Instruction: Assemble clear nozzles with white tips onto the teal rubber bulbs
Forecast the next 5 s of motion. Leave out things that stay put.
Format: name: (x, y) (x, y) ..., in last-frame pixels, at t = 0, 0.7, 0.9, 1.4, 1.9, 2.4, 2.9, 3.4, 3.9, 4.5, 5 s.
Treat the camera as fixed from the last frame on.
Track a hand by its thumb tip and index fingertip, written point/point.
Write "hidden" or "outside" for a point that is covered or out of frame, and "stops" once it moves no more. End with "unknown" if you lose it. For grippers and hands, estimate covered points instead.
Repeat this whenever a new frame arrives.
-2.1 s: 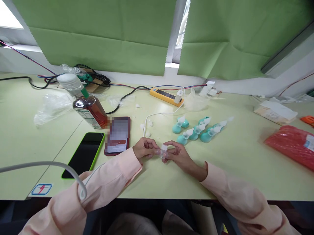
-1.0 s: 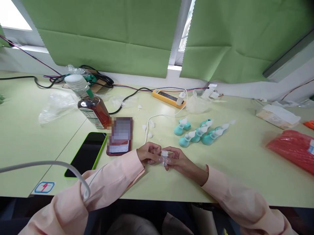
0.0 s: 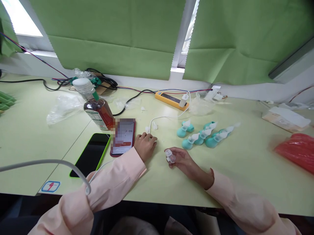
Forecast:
clear plastic nozzle: (170, 156) (166, 153) (162, 149) (164, 154) (163, 152) (158, 143) (160, 144) (162, 145) (163, 150) (164, 153) (166, 153)
teal rubber bulb: (208, 127) (208, 127) (208, 127) (208, 127) (209, 121) (179, 147) (170, 150) (184, 142) (178, 151) (177, 154) (176, 154)
left hand: (155, 142)/(156, 140) (169, 153)/(171, 150) (167, 151)/(168, 147) (167, 157)/(168, 152) (166, 156)/(167, 150) (161, 147)/(161, 140) (164, 148)/(164, 140) (163, 148)/(164, 139) (166, 152)/(167, 150) (168, 155)/(167, 156) (167, 157)/(168, 154)
right hand: (170, 159)/(166, 153) (169, 161)/(167, 156) (180, 154)/(177, 145) (215, 113)/(206, 111) (215, 117)/(209, 116) (183, 146)/(184, 145) (169, 155)/(167, 143) (178, 143)/(176, 136) (171, 154)/(173, 148) (170, 158)/(173, 151) (169, 163)/(171, 150)

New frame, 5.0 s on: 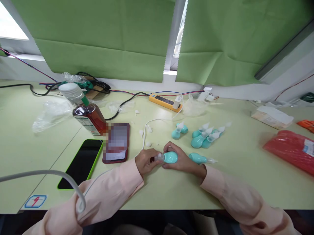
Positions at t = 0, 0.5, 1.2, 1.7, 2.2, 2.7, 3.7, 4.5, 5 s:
clear plastic nozzle: (160, 157) (162, 160) (157, 155) (147, 141) (139, 138) (143, 137) (151, 149) (157, 157) (158, 159)
teal rubber bulb: (170, 157) (171, 158) (170, 157) (151, 152) (139, 147) (140, 144) (146, 151) (152, 160) (153, 163)
white cone tip: (148, 144) (148, 144) (148, 144) hidden hidden hidden (154, 151) (167, 155) (165, 156)
teal bulb with white-tipped nozzle: (198, 159) (198, 159) (198, 159) (197, 159) (193, 157) (184, 154) (186, 149) stops
left hand: (162, 161)/(163, 158) (163, 162)/(165, 158) (162, 160)/(163, 155) (151, 142)/(154, 143) (145, 141)/(140, 136) (147, 141)/(146, 136) (151, 151)/(153, 151) (159, 160)/(159, 158) (161, 162)/(162, 153)
right hand: (164, 168)/(166, 154) (166, 170)/(165, 156) (162, 166)/(163, 155) (201, 161)/(196, 154) (198, 159)/(191, 156) (196, 157)/(184, 155) (166, 156)/(158, 151) (166, 158)/(164, 154) (165, 160)/(163, 155)

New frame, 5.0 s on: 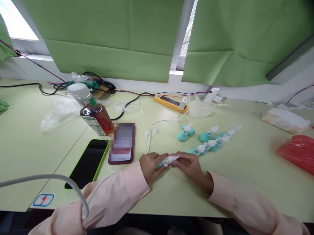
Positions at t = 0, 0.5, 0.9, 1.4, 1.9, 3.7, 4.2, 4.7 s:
clear plastic nozzle: (165, 162) (166, 162) (165, 162) (165, 163) (183, 144) stops
teal rubber bulb: (159, 165) (159, 165) (158, 164) (158, 166) (180, 147) stops
white cone tip: (173, 159) (172, 159) (172, 159) (171, 160) (185, 142) stops
clear plastic nozzle: (155, 130) (155, 130) (155, 130) (155, 130) (155, 130) hidden (151, 135) (166, 157)
left hand: (168, 165)/(169, 156) (168, 166)/(171, 160) (169, 167)/(170, 163) (169, 167)/(172, 160) (161, 152)/(165, 143) unknown
right hand: (173, 164)/(170, 158) (173, 162)/(171, 167) (172, 165)/(169, 165) (170, 166)/(168, 168) (185, 144)/(182, 142) (156, 146)/(145, 134) (150, 136)/(149, 136) (170, 163)/(164, 163)

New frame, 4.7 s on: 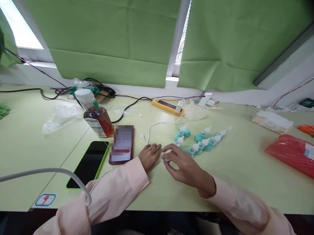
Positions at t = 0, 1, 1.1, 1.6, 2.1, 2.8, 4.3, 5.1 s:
clear plastic nozzle: (163, 155) (168, 158) (168, 158) (168, 157) (167, 158) (166, 159) (168, 161) (169, 161)
left hand: (159, 155)/(163, 152) (164, 157)/(163, 151) (164, 156)/(163, 153) (163, 155)/(166, 153) (162, 156)/(164, 155) (163, 156)/(164, 156) (168, 165)/(169, 157) (169, 165)/(170, 157)
right hand: (167, 160)/(162, 160) (171, 160)/(173, 154) (170, 161)/(171, 154) (169, 161)/(170, 154) (168, 162)/(168, 155) (167, 163)/(168, 157) (170, 162)/(176, 163) (171, 163)/(177, 162)

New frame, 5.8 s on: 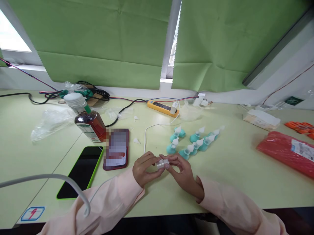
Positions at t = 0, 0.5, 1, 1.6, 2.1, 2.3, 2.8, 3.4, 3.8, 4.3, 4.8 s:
clear plastic nozzle: (163, 163) (158, 158) (158, 157) (150, 147) (150, 147) (151, 148) (152, 149) stops
teal rubber bulb: (182, 134) (182, 134) (183, 134) (186, 137) (160, 163) (161, 160) (165, 160) (165, 161) stops
left hand: (163, 167)/(165, 160) (158, 161)/(159, 155) (158, 161)/(159, 154) (153, 149)/(151, 146) (151, 147)/(151, 145) (151, 147)/(152, 147) (153, 151)/(154, 147) (153, 149)/(156, 149) (153, 150)/(152, 141) stops
right hand: (166, 167)/(168, 163) (194, 125)/(184, 124) (182, 124)/(182, 123) (192, 165)/(184, 149) (162, 178)/(158, 171) (161, 172)/(158, 169) (168, 168)/(166, 157) (166, 170)/(164, 158) (165, 170)/(161, 158) stops

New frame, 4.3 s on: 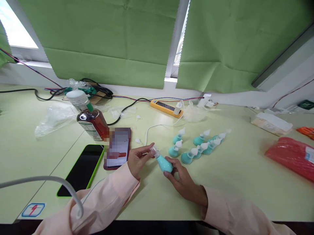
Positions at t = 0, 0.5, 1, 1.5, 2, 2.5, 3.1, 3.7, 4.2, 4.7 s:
clear plastic nozzle: (155, 152) (155, 153) (155, 153) (155, 153) (156, 154) (165, 149) (170, 157) (167, 161) (166, 160) (164, 162)
teal rubber bulb: (165, 164) (165, 164) (166, 163) (165, 165) (167, 165) (169, 160) (169, 166) (168, 170) (168, 171) (172, 171)
white cone tip: (138, 140) (138, 140) (138, 140) (138, 140) (138, 140) (138, 141) (138, 141) (146, 145) (154, 149) (157, 155)
left hand: (155, 152)/(155, 143) (155, 152)/(154, 144) (155, 154)/(154, 145) (155, 155)/(155, 147) (156, 157)/(157, 149) (142, 144)/(148, 135) (136, 143)/(140, 142) (137, 145)/(140, 147) (154, 151)/(156, 147) (158, 158)/(159, 152)
right hand: (166, 172)/(165, 159) (165, 173)/(162, 161) (167, 171)/(165, 159) (167, 172)/(163, 160) (168, 171)/(164, 157) (170, 169)/(169, 154) (169, 171)/(170, 160) (167, 172)/(162, 166) (166, 173)/(165, 172) (168, 171)/(167, 173)

